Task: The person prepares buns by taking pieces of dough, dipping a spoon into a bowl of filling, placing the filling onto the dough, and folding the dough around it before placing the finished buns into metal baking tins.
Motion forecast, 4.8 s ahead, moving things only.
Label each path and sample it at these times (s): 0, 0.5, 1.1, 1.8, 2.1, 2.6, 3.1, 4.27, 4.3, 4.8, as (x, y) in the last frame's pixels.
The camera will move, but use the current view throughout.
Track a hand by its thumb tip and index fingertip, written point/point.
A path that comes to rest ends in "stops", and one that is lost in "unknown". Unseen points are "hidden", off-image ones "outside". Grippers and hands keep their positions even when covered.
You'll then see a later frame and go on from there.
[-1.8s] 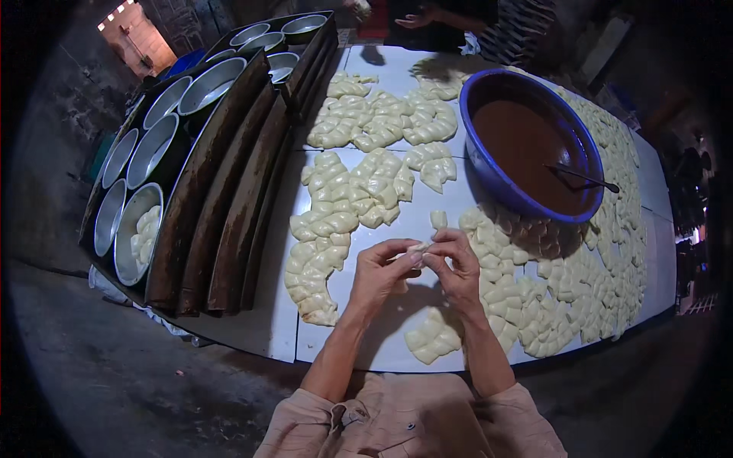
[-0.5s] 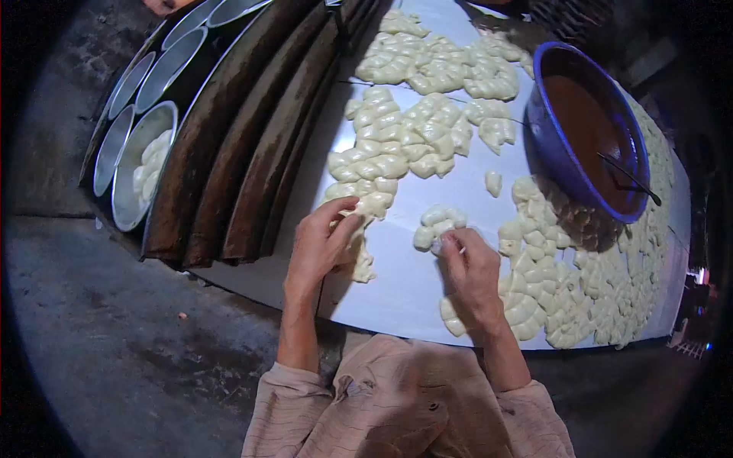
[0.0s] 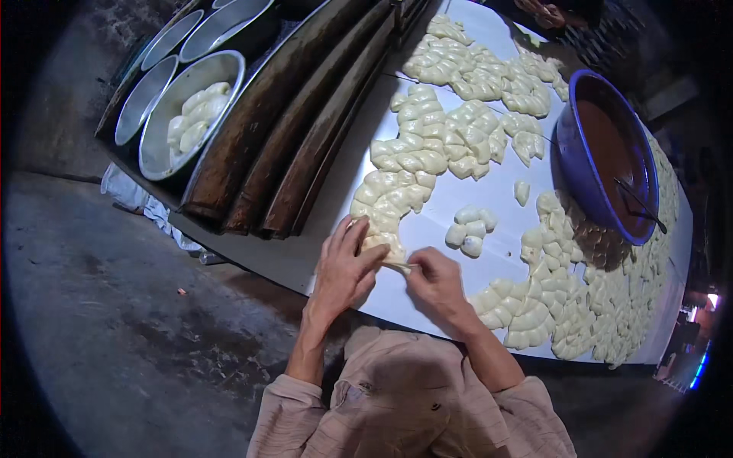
pale dough piece: (397, 264) (409, 252) (433, 267) (472, 291) (462, 266) (515, 255) (615, 192) (514, 223) (511, 223) (499, 239)
left hand: (371, 263)/(380, 249) (393, 261)/(392, 238) (403, 263)/(404, 252) (398, 275)/(405, 256) (457, 278)/(453, 248) (518, 266)/(503, 205) (533, 253)/(515, 196) (494, 218)/(497, 214) (494, 221)/(497, 215) (498, 216)/(497, 210)
right hand: (412, 268)/(411, 261) (417, 259)/(416, 245) (442, 253)/(439, 243) (454, 290)/(452, 284) (473, 267)/(462, 249) (511, 259)/(509, 246) (619, 192)/(613, 186) (518, 237)/(523, 210) (512, 237)/(522, 210) (503, 239)/(498, 228)

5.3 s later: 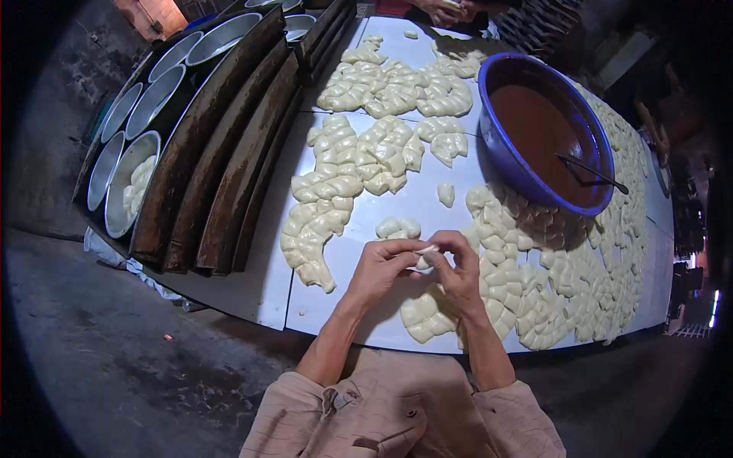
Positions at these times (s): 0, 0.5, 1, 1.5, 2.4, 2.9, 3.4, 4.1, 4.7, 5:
cluster of filled dough buns: (397, 230) (397, 230) (396, 241) (400, 237) (150, 85) (180, 110) (159, 108) stops
pale dough piece: (424, 259) (411, 283) hidden hidden hidden hidden hidden hidden hidden hidden
pale dough piece: hidden hidden hidden hidden hidden hidden (318, 270) (341, 272) (415, 298) (407, 273)
left hand: (417, 255)/(427, 240) (406, 269)/(413, 267) (385, 256)/(367, 227) (402, 260)/(386, 212) (144, 109)/(146, 78) (157, 130)/(163, 110) (224, 331)/(223, 305) (307, 269)/(312, 255) (311, 264)/(314, 253) (350, 289)/(329, 244)
right hand: (425, 255)/(434, 244) (417, 287)/(416, 269) (412, 240)/(421, 223) (414, 233)/(415, 216) (152, 81)/(164, 74) (187, 83)/(192, 79) (334, 260)/(350, 251) (353, 269)/(350, 262) (427, 294)/(427, 284) (426, 266)/(422, 259)

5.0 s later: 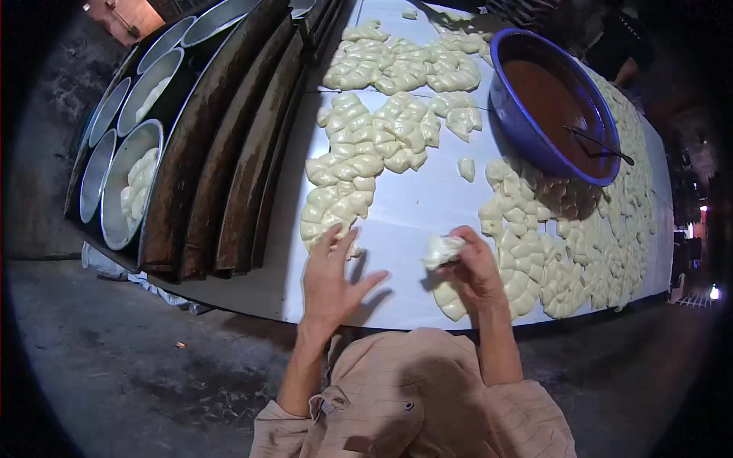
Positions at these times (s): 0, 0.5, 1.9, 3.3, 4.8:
pale dough piece: (442, 252) (414, 257) (460, 233) (563, 146) (446, 217)
left hand: (383, 273)/(357, 228) (404, 264)/(402, 250) (447, 240)/(435, 215) (503, 217)/(498, 208) (438, 209)/(446, 201)
right hand: (460, 243)/(453, 237) (424, 253)/(418, 245) (459, 231)/(459, 221) (562, 118)/(558, 127) (448, 215)/(452, 202)

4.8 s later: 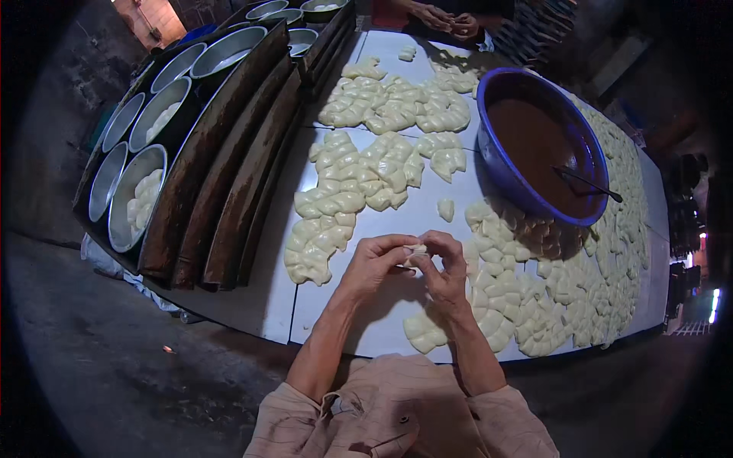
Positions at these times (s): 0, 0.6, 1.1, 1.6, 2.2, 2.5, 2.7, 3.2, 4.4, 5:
pale dough piece: (416, 254) (398, 274) (408, 269) stops
pale dough piece: hidden hidden (340, 235) (359, 244) (357, 265) (371, 249) (374, 238) (376, 239) (438, 232) (540, 178)
left hand: (408, 247)/(418, 239) (389, 259)/(392, 259) (319, 234)/(313, 225) (331, 220)/(329, 207) (349, 200)/(353, 196) (344, 217)/(354, 199) (358, 245)/(364, 214) (367, 247)/(368, 231) (423, 229)/(416, 212) (476, 235)/(471, 210)
right hand: (416, 253)/(420, 240) (405, 280)/(406, 267) (349, 221)/(367, 225) (368, 243)/(371, 231) (371, 270)/(376, 272) (389, 243)/(384, 239) (372, 235)/(374, 232) (373, 246)/(377, 234) (432, 235)/(438, 224) (547, 171)/(544, 167)

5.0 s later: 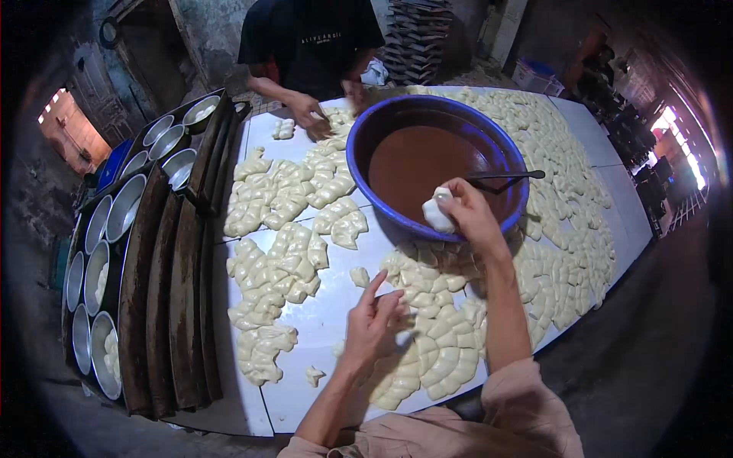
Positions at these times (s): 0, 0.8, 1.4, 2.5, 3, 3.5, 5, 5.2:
pale dough piece: (439, 211) (409, 258) (341, 299) (334, 333) hidden hidden hidden hidden
pale dough piece: hidden hidden hidden hidden (290, 334) (301, 323) (345, 317) (368, 300)
left hand: (394, 294)/(384, 270) (386, 274)/(405, 264) (335, 300)/(334, 290) (325, 319)/(333, 310) (261, 351)/(261, 343) (297, 336)/(290, 320) (338, 328)/(334, 314) (351, 315)/(323, 279)
right hand: (445, 198)/(442, 195) (408, 234)/(405, 225) (343, 310)/(341, 295) (341, 334)/(332, 319) (302, 340)/(310, 318) (301, 318)/(300, 313) (345, 316)/(347, 306) (362, 309)/(364, 293)

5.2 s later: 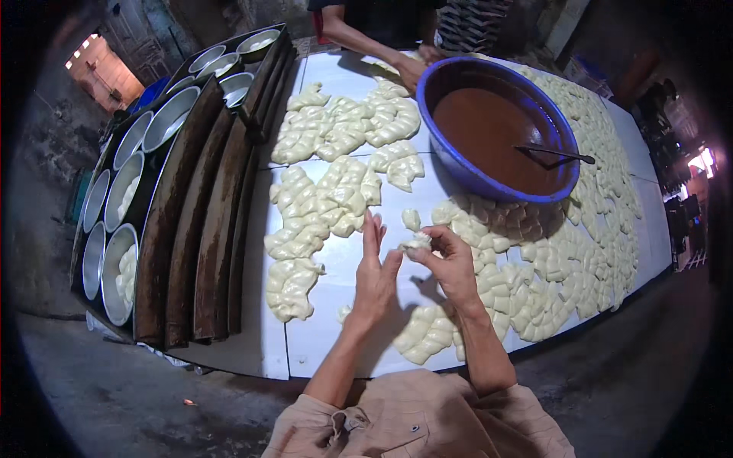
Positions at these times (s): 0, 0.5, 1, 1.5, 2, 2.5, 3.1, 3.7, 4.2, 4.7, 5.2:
pale dough piece: (417, 243) (490, 171) (491, 158) (413, 233) (383, 245) (377, 245) (361, 274) (366, 285) (363, 285) stops
left hand: (402, 253)/(372, 215) (459, 251)/(430, 213) (438, 247)/(434, 236) (391, 229)/(404, 226) (380, 236)/(377, 225) (371, 246)/(373, 234) (338, 260)/(347, 253) (356, 277)/(357, 277) (284, 306)/(279, 300) (288, 320)/(285, 309) (293, 315)/(288, 306)
right hand: (411, 251)/(414, 235) (499, 158)/(493, 157) (491, 152)/(489, 158) (430, 222)/(426, 210) (387, 242)/(383, 234) (382, 244)/(383, 233) (370, 270)/(364, 246) (384, 273)/(380, 264) (332, 287)/(336, 279) (313, 315)/(315, 307) (308, 313)/(308, 304)

